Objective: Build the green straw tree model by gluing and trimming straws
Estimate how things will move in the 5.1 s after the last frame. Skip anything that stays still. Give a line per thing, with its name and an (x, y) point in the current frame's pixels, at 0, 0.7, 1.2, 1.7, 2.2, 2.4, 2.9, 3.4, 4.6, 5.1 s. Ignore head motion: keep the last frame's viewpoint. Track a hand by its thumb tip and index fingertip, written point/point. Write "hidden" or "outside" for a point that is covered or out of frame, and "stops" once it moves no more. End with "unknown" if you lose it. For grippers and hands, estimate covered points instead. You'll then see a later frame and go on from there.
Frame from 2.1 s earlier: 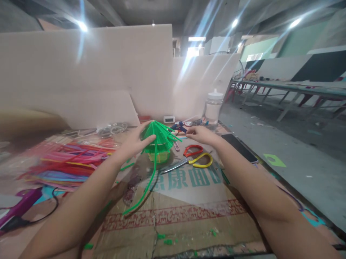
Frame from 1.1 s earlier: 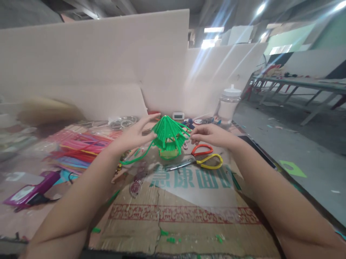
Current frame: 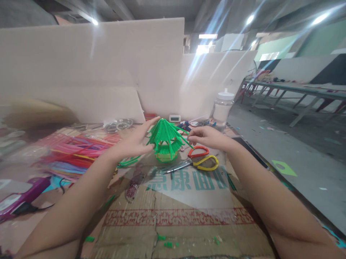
green straw tree model: (165, 140) (165, 138) (169, 141) (167, 142) (167, 141) (166, 142) (167, 147) (166, 145) (158, 139) (157, 139)
scissors with red and yellow handles: (194, 161) (194, 161) (194, 161) (194, 161) (190, 163) (194, 167) (220, 177) (219, 167) (191, 156) (191, 168)
long green straw piece: (129, 163) (129, 164) (138, 189) (144, 188) (140, 183) (141, 185) (161, 208) (155, 205) (123, 212) (123, 212)
left hand: (155, 146)/(161, 119) (155, 138)/(159, 118) (166, 152)/(169, 121) (154, 132)/(156, 118) (157, 142)/(160, 123) (160, 129)/(164, 117) (169, 135)/(172, 125) (168, 132)/(167, 124) (160, 127)/(159, 120) (155, 124)/(159, 118)
right hand: (188, 139)/(189, 143) (188, 137)/(189, 140) (184, 139)/(179, 130) (200, 143)/(196, 141) (200, 163)/(185, 156) (198, 167)/(190, 161) (218, 188)/(205, 168) (216, 178)/(208, 165) (192, 163)/(188, 162) (194, 172)/(185, 163)

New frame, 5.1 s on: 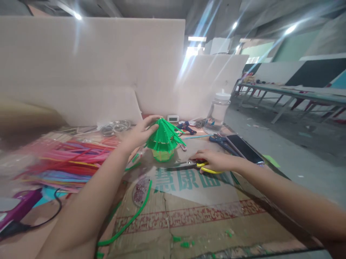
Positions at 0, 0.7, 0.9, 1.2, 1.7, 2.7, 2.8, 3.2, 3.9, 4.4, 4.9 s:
green straw tree model: (163, 140) (165, 139) (165, 140) (164, 141) (167, 140) (169, 143) (168, 143) (166, 143) (167, 146) stops
scissors with red and yellow handles: (197, 166) (195, 165) (195, 165) (195, 165) (195, 165) (195, 165) (195, 165) (195, 168) (219, 164) (210, 150) (211, 148)
left hand: (161, 125)/(163, 119) (163, 129)/(164, 119) (161, 124)/(164, 120) (164, 123)/(164, 122) (162, 126)/(162, 120) (163, 125)/(166, 123) (162, 123)/(165, 122) (166, 134)/(165, 120) (162, 131)/(170, 123) stops
right hand: (200, 171)/(190, 162) (172, 137)/(165, 136) (176, 131)/(170, 127) (178, 135)/(172, 127) (180, 134)/(174, 134) (190, 141)/(189, 139) (196, 152)/(195, 150) (209, 169)/(191, 162) (223, 177)/(213, 171) (212, 157)/(207, 153) (213, 154)/(208, 151)

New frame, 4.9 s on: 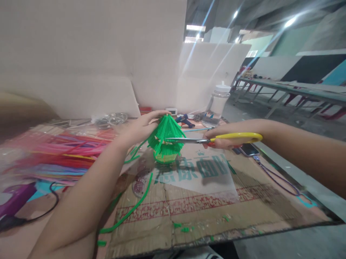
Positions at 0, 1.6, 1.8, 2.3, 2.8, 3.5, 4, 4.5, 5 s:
green straw tree model: (168, 138) (167, 138) (168, 137) (167, 138) (170, 136) (170, 136) (166, 133) (164, 128) (161, 124)
scissors with red and yellow handles: (212, 140) (206, 142) (206, 142) (208, 148) (220, 145) (211, 139) (203, 135) (194, 126) (193, 128)
left hand: (160, 124)/(170, 114) (161, 147)/(168, 111) (161, 147)/(168, 111) (160, 146)/(168, 111) (157, 136)/(169, 112) (167, 132)/(170, 114) (162, 127)/(166, 111) (162, 116)/(165, 106) (160, 110)/(164, 108)
right hand: (214, 145)/(208, 142) (205, 150)/(205, 151) (203, 152)/(205, 151) (211, 160)/(205, 156) (222, 154)/(209, 152) (214, 146)/(208, 146) (204, 141)/(202, 142) (194, 132)/(191, 135) (194, 135)/(190, 138)

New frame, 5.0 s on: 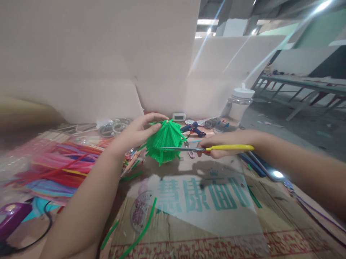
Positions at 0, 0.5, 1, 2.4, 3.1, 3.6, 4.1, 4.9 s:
green straw tree model: (165, 142) (162, 141) (163, 142) (163, 142) (163, 142) (157, 138) (157, 143) (162, 145)
scissors with red and yellow handles: (207, 149) (199, 150) (201, 152) (194, 154) (193, 155) hidden hidden (215, 150)
left hand: (165, 126)/(170, 121) (168, 127)/(170, 118) (171, 130)/(173, 119) (173, 131)/(174, 122) (171, 131)/(172, 122) (160, 125)/(164, 117) (164, 124)/(161, 122) (173, 124)/(166, 125)
right hand: (207, 158)/(201, 158) (202, 159)/(197, 158) (201, 160)/(195, 157) (195, 164)/(188, 159) (194, 161)/(187, 160) unknown

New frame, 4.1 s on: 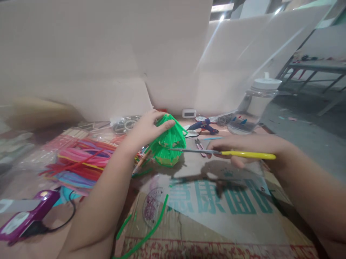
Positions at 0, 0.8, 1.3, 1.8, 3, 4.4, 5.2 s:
green straw tree model: (168, 140) (173, 143) (171, 143) (174, 139) (173, 140) (172, 140) (176, 144)
scissors with red and yellow handles: hidden (233, 150) (244, 152) (217, 174) (231, 172) stops
left hand: (175, 121)/(171, 120) (185, 121)/(177, 122) (181, 120)/(175, 121) (178, 115)/(172, 117) (178, 116)/(172, 117) (172, 117)/(176, 119) (175, 132)/(177, 119)

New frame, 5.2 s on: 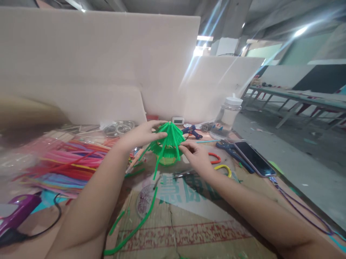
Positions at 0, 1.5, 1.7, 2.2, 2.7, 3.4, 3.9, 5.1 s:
green straw tree model: (168, 143) (173, 140) (172, 139) (172, 139) (168, 139) (172, 138) (174, 138) (175, 138)
scissors with red and yellow handles: (212, 167) (212, 167) (212, 167) (201, 169) (211, 165) (213, 146) (207, 143) (201, 144)
left hand: (167, 133)/(169, 123) (168, 132)/(174, 117) (165, 131)/(173, 117) (172, 129)/(173, 119) (166, 120)/(167, 119) (171, 129)/(173, 119) (171, 130)/(173, 119) (172, 131)/(177, 121)
right hand: (180, 147)/(178, 148) (180, 146)/(181, 157) (193, 149)/(193, 156) (211, 173)/(194, 166) (209, 169)/(200, 163) (213, 154)/(206, 152) (207, 150)/(195, 144) (200, 152)/(196, 150)

